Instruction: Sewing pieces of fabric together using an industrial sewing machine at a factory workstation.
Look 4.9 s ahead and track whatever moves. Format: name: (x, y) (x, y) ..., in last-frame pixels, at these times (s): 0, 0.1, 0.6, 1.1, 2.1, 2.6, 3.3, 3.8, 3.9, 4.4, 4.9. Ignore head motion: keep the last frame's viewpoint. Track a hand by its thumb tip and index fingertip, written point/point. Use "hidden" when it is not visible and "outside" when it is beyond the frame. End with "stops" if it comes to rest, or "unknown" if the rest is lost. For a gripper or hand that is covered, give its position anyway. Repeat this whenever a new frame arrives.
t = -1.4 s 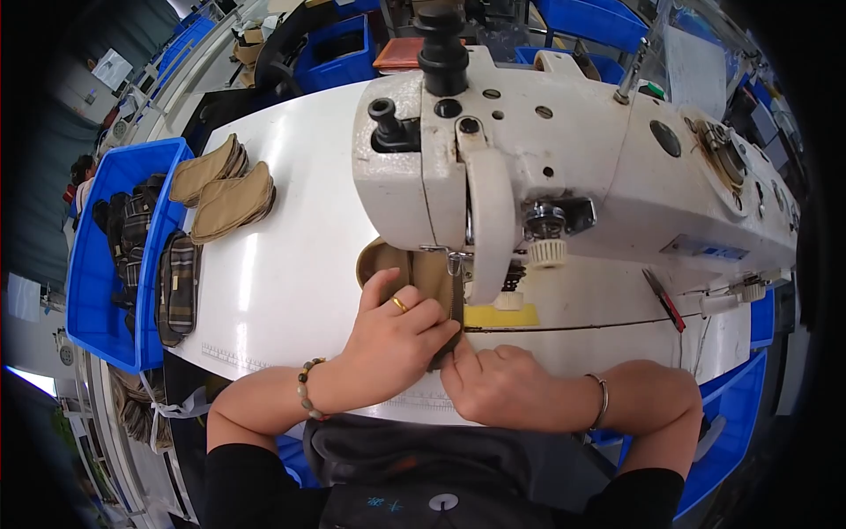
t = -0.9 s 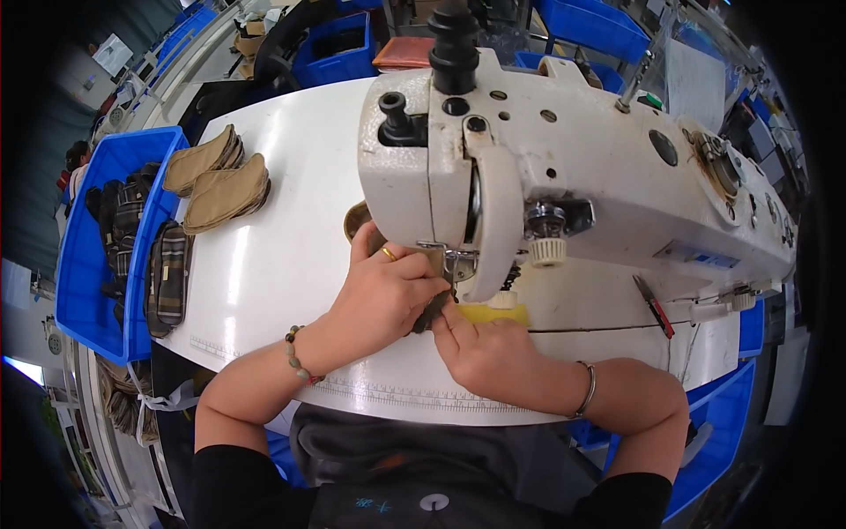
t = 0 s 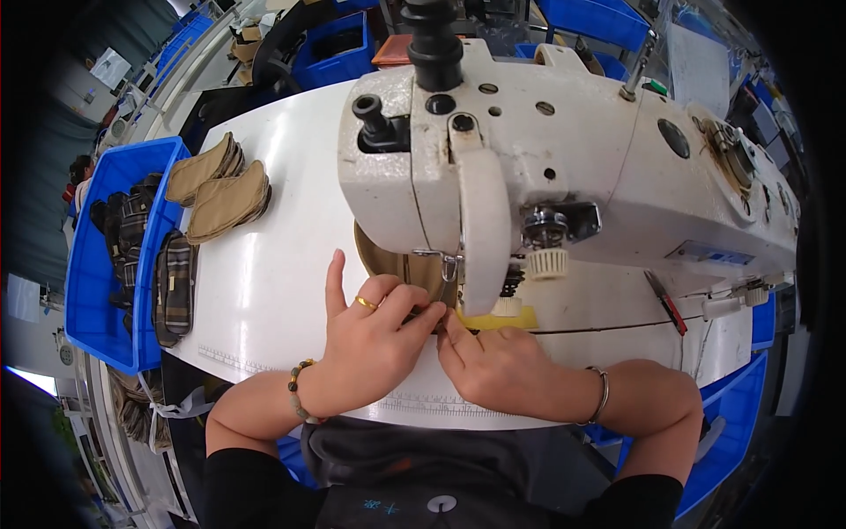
plaid fabric pouch with tan lining: (410, 274) (407, 269) (409, 265) (395, 246) (385, 251) (381, 250) (378, 249) (387, 246) (385, 247) (375, 243) (378, 237)
left hand: (420, 320)/(429, 303) (426, 323)/(438, 310) (436, 320)/(446, 312) (437, 280)/(437, 280) (424, 283)/(440, 273) (419, 290)/(437, 278) (415, 298)/(433, 275) (414, 301)/(437, 275) (418, 302)/(441, 275) (427, 301)/(443, 276) (420, 301)/(438, 278)
right hand: (464, 353)/(459, 333) (465, 356)/(459, 334) (461, 356)/(454, 337) (466, 328)/(451, 298) (466, 332)/(450, 306) (460, 327)/(444, 296) (468, 324)/(455, 305) (474, 321)/(453, 296) (475, 321)/(461, 299) (471, 311)/(455, 291) (482, 299)/(484, 291)

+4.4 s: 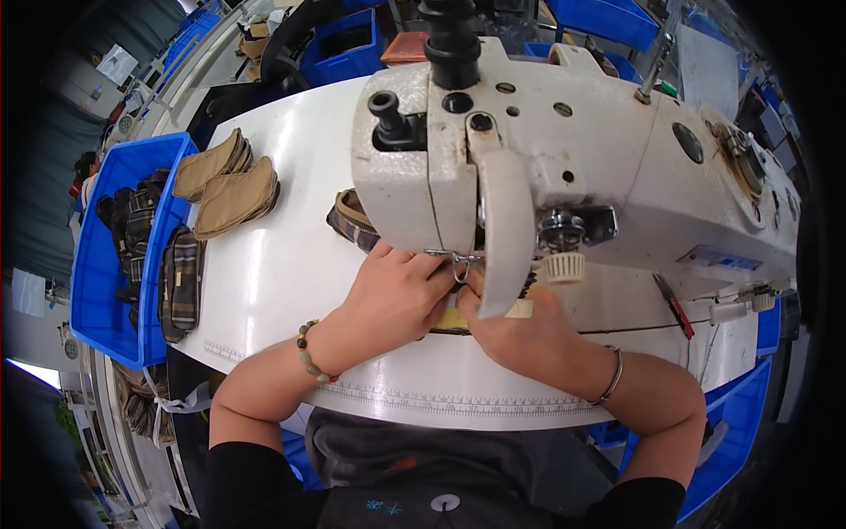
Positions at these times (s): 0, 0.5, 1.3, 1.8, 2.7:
plaid fabric pouch with tan lining: (383, 241) (387, 235) (381, 237) (373, 249) (365, 251)
left hand: (435, 300)/(451, 275) (428, 300)/(446, 277) (434, 297)/(449, 280) (421, 307)/(438, 285) (414, 266)/(435, 260)
right hand: (479, 311)/(463, 290) (490, 299)/(492, 291) (483, 319)/(469, 295) (485, 324)/(486, 326) (480, 322)/(491, 335)

